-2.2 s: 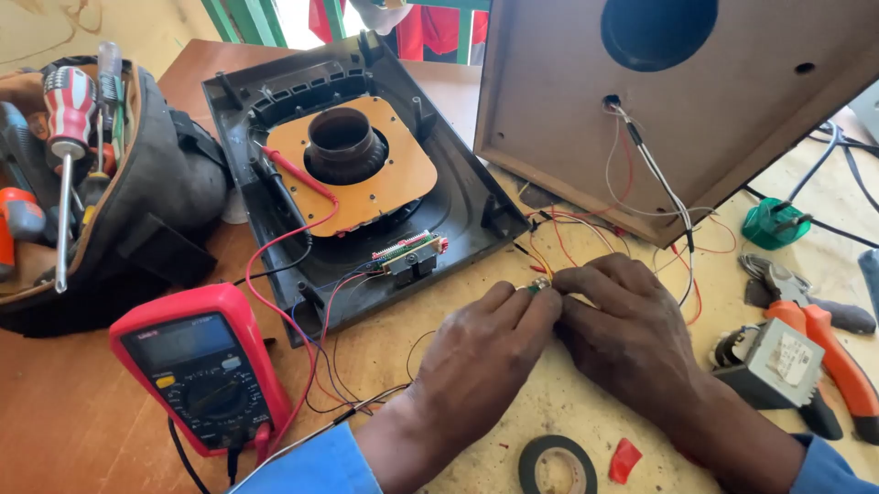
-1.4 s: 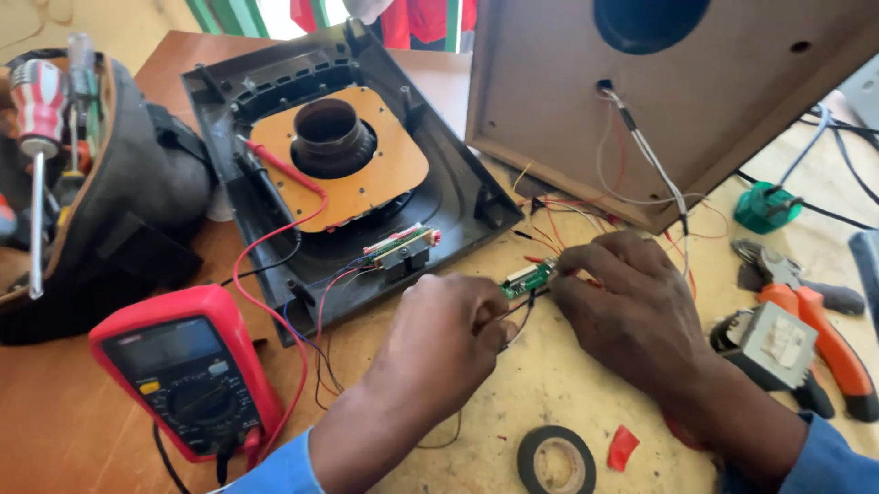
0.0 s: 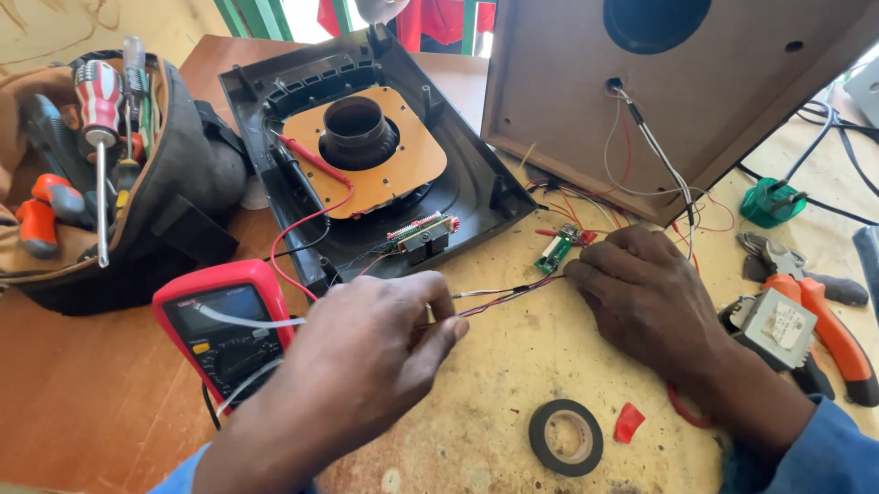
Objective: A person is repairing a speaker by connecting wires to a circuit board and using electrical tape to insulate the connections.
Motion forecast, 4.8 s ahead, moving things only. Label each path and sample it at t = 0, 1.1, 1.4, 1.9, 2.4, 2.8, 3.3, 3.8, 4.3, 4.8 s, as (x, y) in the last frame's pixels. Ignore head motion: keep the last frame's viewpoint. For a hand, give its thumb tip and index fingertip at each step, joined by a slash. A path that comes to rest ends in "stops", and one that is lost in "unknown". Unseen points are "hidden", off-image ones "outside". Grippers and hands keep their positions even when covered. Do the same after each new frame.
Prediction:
small green circuit board: (556, 251) (552, 266) (557, 254) (554, 255) (550, 265) (543, 276) (549, 276) (542, 282) stops
bundle of thin red, blue and black wires: (501, 299) (488, 286) (483, 280) (478, 277) (444, 288) (470, 351) (466, 370) (471, 343) (478, 303) (459, 343)
white wire pair with taped joints: (481, 292) (476, 293) (471, 297) (474, 294) (469, 296) (419, 293) (494, 252) (464, 328) (461, 306) (448, 291)
left hand: (462, 324)/(441, 335) (459, 283)/(422, 316) (450, 282)/(445, 244) (357, 350)/(352, 359) (318, 276)/(290, 274) (356, 286)/(342, 194) (417, 176)/(422, 183) (456, 189)/(459, 136) (386, 275)/(396, 263) (340, 171)/(359, 169)
right hand: (576, 276)/(566, 271) (543, 331)/(549, 250) (551, 303)/(531, 291) (579, 292)/(556, 300) (584, 311)/(564, 325) (566, 369)/(577, 384) (544, 391)/(550, 396) (571, 368)/(565, 387) (586, 345)/(560, 363) (599, 354)/(576, 364)

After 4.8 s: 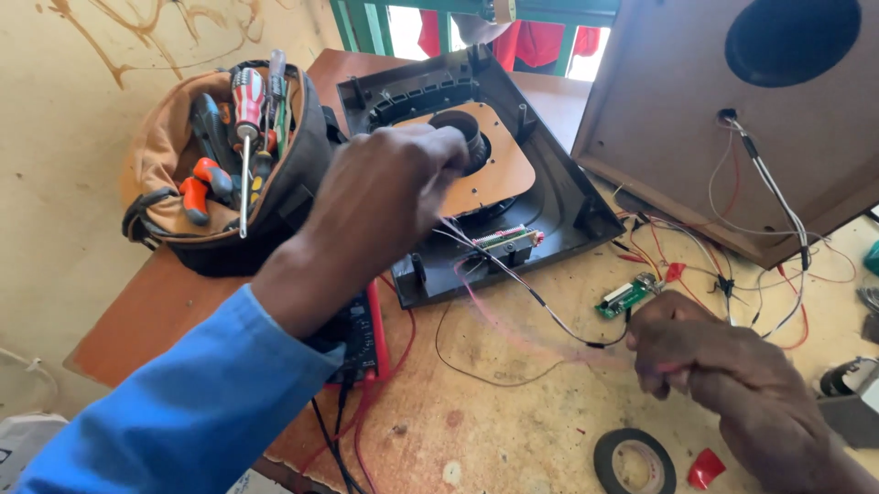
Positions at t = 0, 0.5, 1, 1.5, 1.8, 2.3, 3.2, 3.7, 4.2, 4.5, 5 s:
small green circuit board: (626, 298) (628, 295) (628, 297) (638, 294) (625, 299) (626, 303) (613, 298) (615, 296) (619, 300) (637, 285) (649, 279)
bundle of thin red, blue and black wires: (536, 347) (536, 394) (532, 394) (613, 349) (608, 335) (574, 326) (582, 350) (600, 352) (589, 354) (610, 349) (577, 273)
white wire pair with taped joints: (534, 295) (536, 289) (546, 256) (562, 203) stops
left hand: (450, 173)/(468, 172) (447, 247)/(451, 258) (547, 125)/(624, 110) (608, 378)/(625, 332) (589, 331)/(565, 345) (528, 306)/(511, 314) (632, 401)/(562, 349) (560, 379)/(570, 364) (564, 369)/(544, 362) (544, 412)/(556, 374) (487, 230)/(489, 238)
right hand: (685, 382)/(659, 388) (638, 408)/(623, 428) (615, 414)/(595, 414) (646, 360)/(637, 382) (629, 364)/(623, 380) (618, 358)/(625, 364) (596, 347)/(596, 342) (611, 385)/(599, 317) (656, 377)/(603, 336) (668, 351)/(640, 319) (700, 349)/(658, 314)

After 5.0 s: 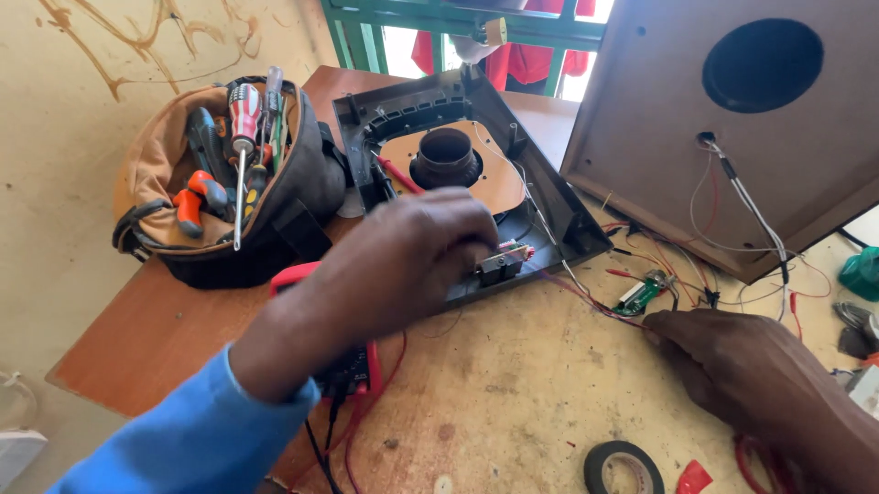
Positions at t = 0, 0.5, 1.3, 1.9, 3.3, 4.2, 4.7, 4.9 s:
small green circuit board: (640, 294) (642, 293) (634, 296) (637, 297) (621, 295) stops
bundle of thin red, blue and black wires: (570, 288) (535, 258) (531, 234) (450, 254) (457, 340) (450, 351) stops
left hand: (484, 248)/(486, 255) (407, 220)/(448, 220) (424, 199)/(447, 191) (612, 317)/(619, 315) (563, 365)/(579, 368) (592, 354)/(577, 356) (564, 358)/(563, 358) (566, 366)/(570, 359)
right hand: (691, 362)/(649, 328) (670, 345)/(651, 325) (661, 340)/(648, 317) (659, 358)/(650, 343) (627, 359)/(620, 342) (613, 359)/(598, 344) (614, 469)/(618, 439) (620, 471)/(611, 454)

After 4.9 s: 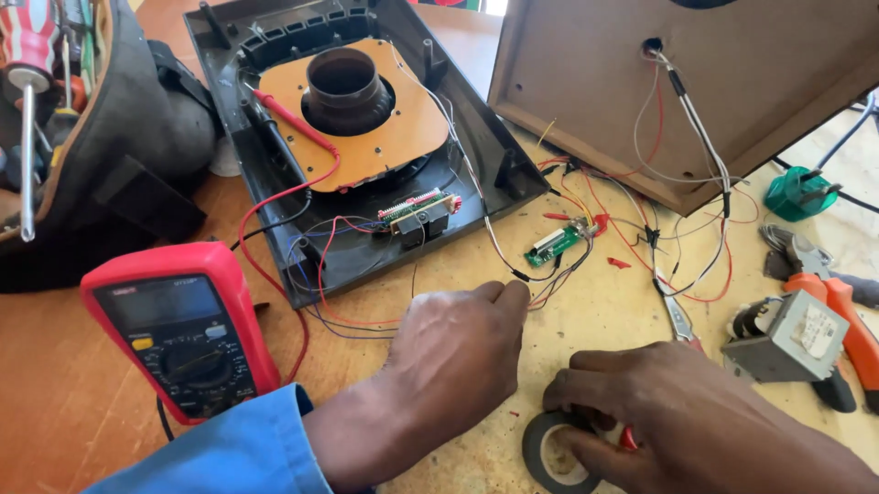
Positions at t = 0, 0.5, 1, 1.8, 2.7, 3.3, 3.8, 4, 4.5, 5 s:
black electrical tape roll: (563, 451) (602, 361) (614, 329) (602, 352) (562, 391) (555, 391) (551, 387) (551, 386) (548, 382) (542, 379)
bundle of thin red, blue and black wires: (371, 327) (368, 333) (386, 334) stops
left hand: (501, 330)/(506, 321) (521, 326)/(531, 315) (606, 372)/(602, 331) (592, 353)/(577, 374) (570, 336)/(565, 392) (572, 324)/(572, 393) (569, 319)/(539, 387) (564, 315)/(541, 384) (561, 312)/(532, 382) (555, 304)/(506, 373)
right hand: (562, 437)/(552, 417) (605, 355)/(582, 323) (591, 334)/(571, 348) (588, 357)/(599, 357) (573, 424)/(587, 391) (565, 426)/(581, 379) (563, 422)/(576, 370) (557, 417)/(583, 384) (555, 408)/(575, 378) (547, 412)/(562, 358)

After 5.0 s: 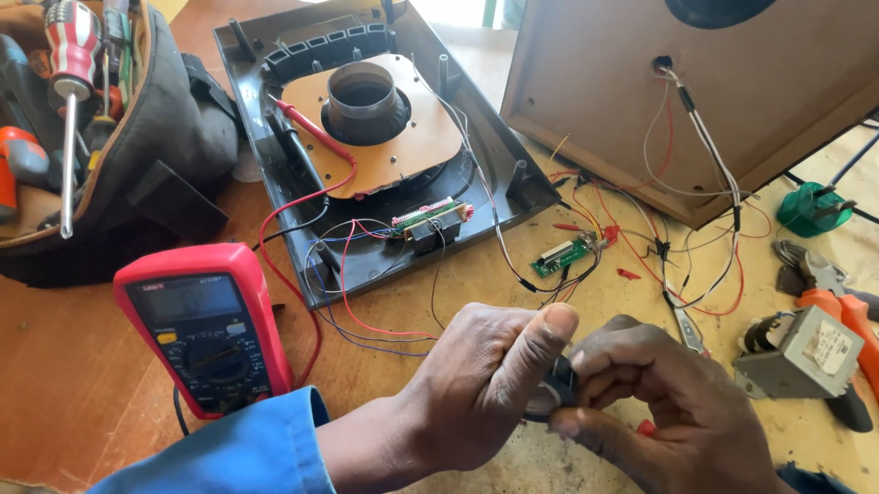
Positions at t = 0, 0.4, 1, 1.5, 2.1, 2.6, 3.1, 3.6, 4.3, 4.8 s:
black electrical tape roll: (552, 390) (552, 392) (555, 409) (587, 382) (556, 352) (544, 344) (540, 341) (562, 342) (578, 359) (582, 364)
red-handled scissors: (694, 340) (694, 340) (694, 340) (694, 340) (694, 340) (722, 376) (698, 379) (729, 383) (734, 387) (716, 389)
left hand: (566, 315)/(516, 382) (566, 315)/(535, 395) (583, 332)/(526, 402) (637, 433)/(623, 340) (593, 360)/(580, 343) (583, 334)/(577, 330) (584, 328)/(608, 334) (600, 346)/(618, 304) (617, 368)/(640, 314) (618, 377)/(643, 323)
right hand: (556, 423)/(572, 369) (557, 421)/(604, 417) (590, 400)/(601, 402) (640, 366)/(617, 369) (724, 370)/(734, 372) (702, 421)/(713, 353) (719, 414)/(693, 370) (763, 450)/(698, 358) (767, 446)/(688, 372) (748, 431)/(686, 371)

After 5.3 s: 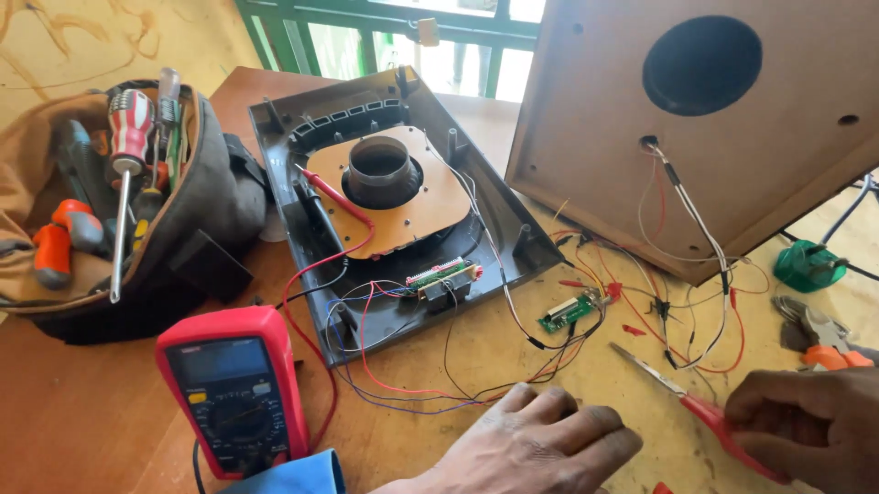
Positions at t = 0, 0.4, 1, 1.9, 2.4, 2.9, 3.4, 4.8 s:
small green circuit board: (567, 314) (567, 314) (567, 314) (567, 314) (565, 315) (567, 319) (561, 319) (553, 327)
red-handled scissors: (694, 403) (731, 464) (731, 464) (731, 464) (731, 464) (731, 464) (731, 464) hidden
bundle of thin red, blue and black wires: (423, 398) (423, 398) (423, 398) (393, 400) (396, 398) (556, 336) (563, 341) (383, 403)
small piece of black tape: hidden (659, 423) (631, 391) (595, 350) (615, 300) (636, 245) (567, 272) hidden
left hand: outside/(629, 442) outside/(652, 381) (626, 493)/(647, 392) (505, 399)/(529, 391) (539, 387)/(535, 379) (549, 347)/(516, 367) (537, 355)/(519, 373) (540, 350)/(516, 373)
right hand: (729, 438)/(732, 440) (689, 414)/(668, 415) (649, 406)/(656, 429) (611, 390)/(607, 350) (563, 374)/(558, 334) (640, 318)/(651, 251) (583, 335)/(570, 281) (554, 385)/(553, 298)

